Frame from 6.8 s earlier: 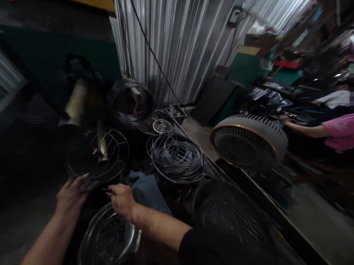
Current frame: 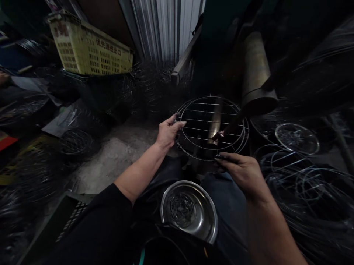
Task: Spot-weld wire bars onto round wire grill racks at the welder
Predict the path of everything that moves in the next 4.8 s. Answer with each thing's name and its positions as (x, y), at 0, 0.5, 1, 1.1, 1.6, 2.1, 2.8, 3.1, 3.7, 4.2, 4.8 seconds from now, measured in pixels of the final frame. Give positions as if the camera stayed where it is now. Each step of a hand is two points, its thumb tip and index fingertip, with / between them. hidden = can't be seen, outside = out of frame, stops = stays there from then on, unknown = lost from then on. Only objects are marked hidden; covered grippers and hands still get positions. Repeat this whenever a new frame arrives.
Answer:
short wire piece: (217, 155) (211, 152) (217, 158) (216, 156) (217, 152) (218, 149) (216, 145) (217, 145) (217, 140) hidden hidden
left hand: (187, 122)/(181, 114) (188, 120)/(184, 112) (186, 123)/(182, 115) (187, 123)/(183, 114) (189, 122)/(184, 114) (186, 119)/(183, 113) (190, 112)/(188, 106) (190, 111)/(188, 105) (192, 109)/(190, 104) (191, 110)/(189, 106) (191, 117)/(188, 113)
right hand: (214, 157)/(215, 154) (206, 154)/(209, 159) (219, 162)/(221, 158) (216, 159)/(217, 155) (215, 154)/(216, 153) (218, 151)/(222, 150) (217, 148)/(222, 148) (218, 148)/(222, 147) (219, 142)/(223, 142) (230, 153)/(236, 151) (218, 160)/(223, 157)

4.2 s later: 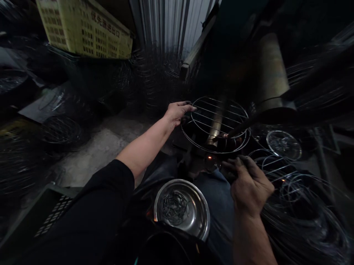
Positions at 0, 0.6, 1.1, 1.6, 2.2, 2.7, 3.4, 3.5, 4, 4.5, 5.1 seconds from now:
round wire grill rack: (216, 124) (217, 128) (220, 122) (221, 121) (219, 120) (221, 120) (220, 124) (219, 124) (213, 128) (220, 125) (220, 119)
short wire piece: hidden hidden hidden hidden hidden hidden hidden hidden (188, 215) (218, 147) (218, 142)
left hand: (194, 108)/(192, 103) (194, 115)/(191, 110) (196, 111)/(193, 105) (198, 110)/(195, 104) (198, 109)/(194, 103) (198, 108)/(196, 103) (199, 107)/(196, 103) (200, 106)/(196, 103) (195, 122)/(188, 115) (202, 124)/(188, 111) (204, 118)/(190, 105)
right hand: (232, 156)/(236, 154) (220, 162)/(223, 159) (220, 147)/(221, 147) (219, 147)/(221, 149) (217, 148)/(221, 150) (220, 144)/(223, 146) (232, 155)/(230, 155) (219, 171)/(222, 167) (193, 217)/(187, 213) (220, 149)/(219, 148) (220, 146)/(221, 146)

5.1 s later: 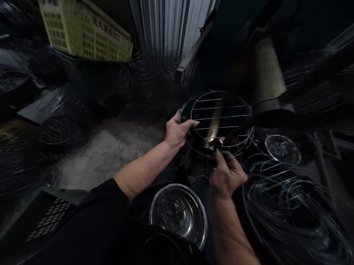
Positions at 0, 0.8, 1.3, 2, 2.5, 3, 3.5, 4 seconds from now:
round wire grill rack: (217, 123) (220, 124) (218, 129) (211, 130) (212, 133) (209, 134) (206, 134) (211, 132)
short wire piece: hidden hidden hidden hidden hidden hidden (206, 209) (221, 162)
left hand: (201, 122)/(187, 109) (200, 118)/(189, 109) (201, 120)/(192, 112) (191, 125)/(181, 114) (193, 131)/(175, 119) unknown
right hand: (217, 151)/(219, 151) (217, 149)/(220, 150) (219, 147)/(219, 148) (174, 215)/(169, 213) (180, 219)/(174, 217) (177, 209)/(171, 206) (205, 209)/(208, 199) (219, 165)/(221, 162)

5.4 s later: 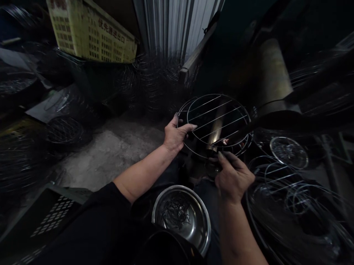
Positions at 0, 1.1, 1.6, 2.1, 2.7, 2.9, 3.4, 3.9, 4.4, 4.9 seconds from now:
round wire grill rack: (215, 126) (217, 128) (218, 129) (209, 133) (206, 134) (210, 134) (208, 131) (210, 128) (213, 127) (214, 127)
short wire piece: hidden hidden hidden hidden (226, 208) (225, 212) (218, 172) (218, 150) (218, 152) (219, 148)
left hand: (197, 125)/(186, 113) (199, 122)/(185, 110) (197, 103)/(194, 100) (185, 126)/(177, 118) (186, 134)/(176, 129) (190, 133)/(179, 128) (188, 131)/(177, 127) (192, 129)/(183, 120) (195, 127)/(186, 118) (195, 124)/(186, 118)

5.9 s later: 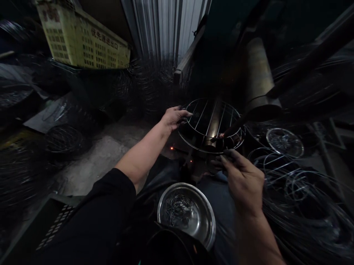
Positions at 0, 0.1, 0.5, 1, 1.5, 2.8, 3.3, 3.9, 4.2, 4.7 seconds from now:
round wire grill rack: (212, 125) (209, 126) (210, 127) (212, 127) (212, 123) hidden (209, 125) (208, 131) (211, 133) (211, 126)
short wire piece: hidden hidden hidden hidden hidden hidden hidden hidden (237, 199) (217, 145)
left hand: (192, 114)/(187, 110) (189, 116)/(184, 113) (190, 124)/(182, 117) (193, 125)/(185, 116) (192, 120)/(185, 112) unknown
right hand: (223, 155)/(226, 150) (217, 151)/(220, 148) (213, 151)/(214, 148) (216, 152)/(215, 150) (217, 148)/(221, 148) (217, 167)/(219, 162) (182, 216)/(175, 215) (243, 213)/(237, 215) (239, 203)/(232, 201) (217, 148)/(216, 147)

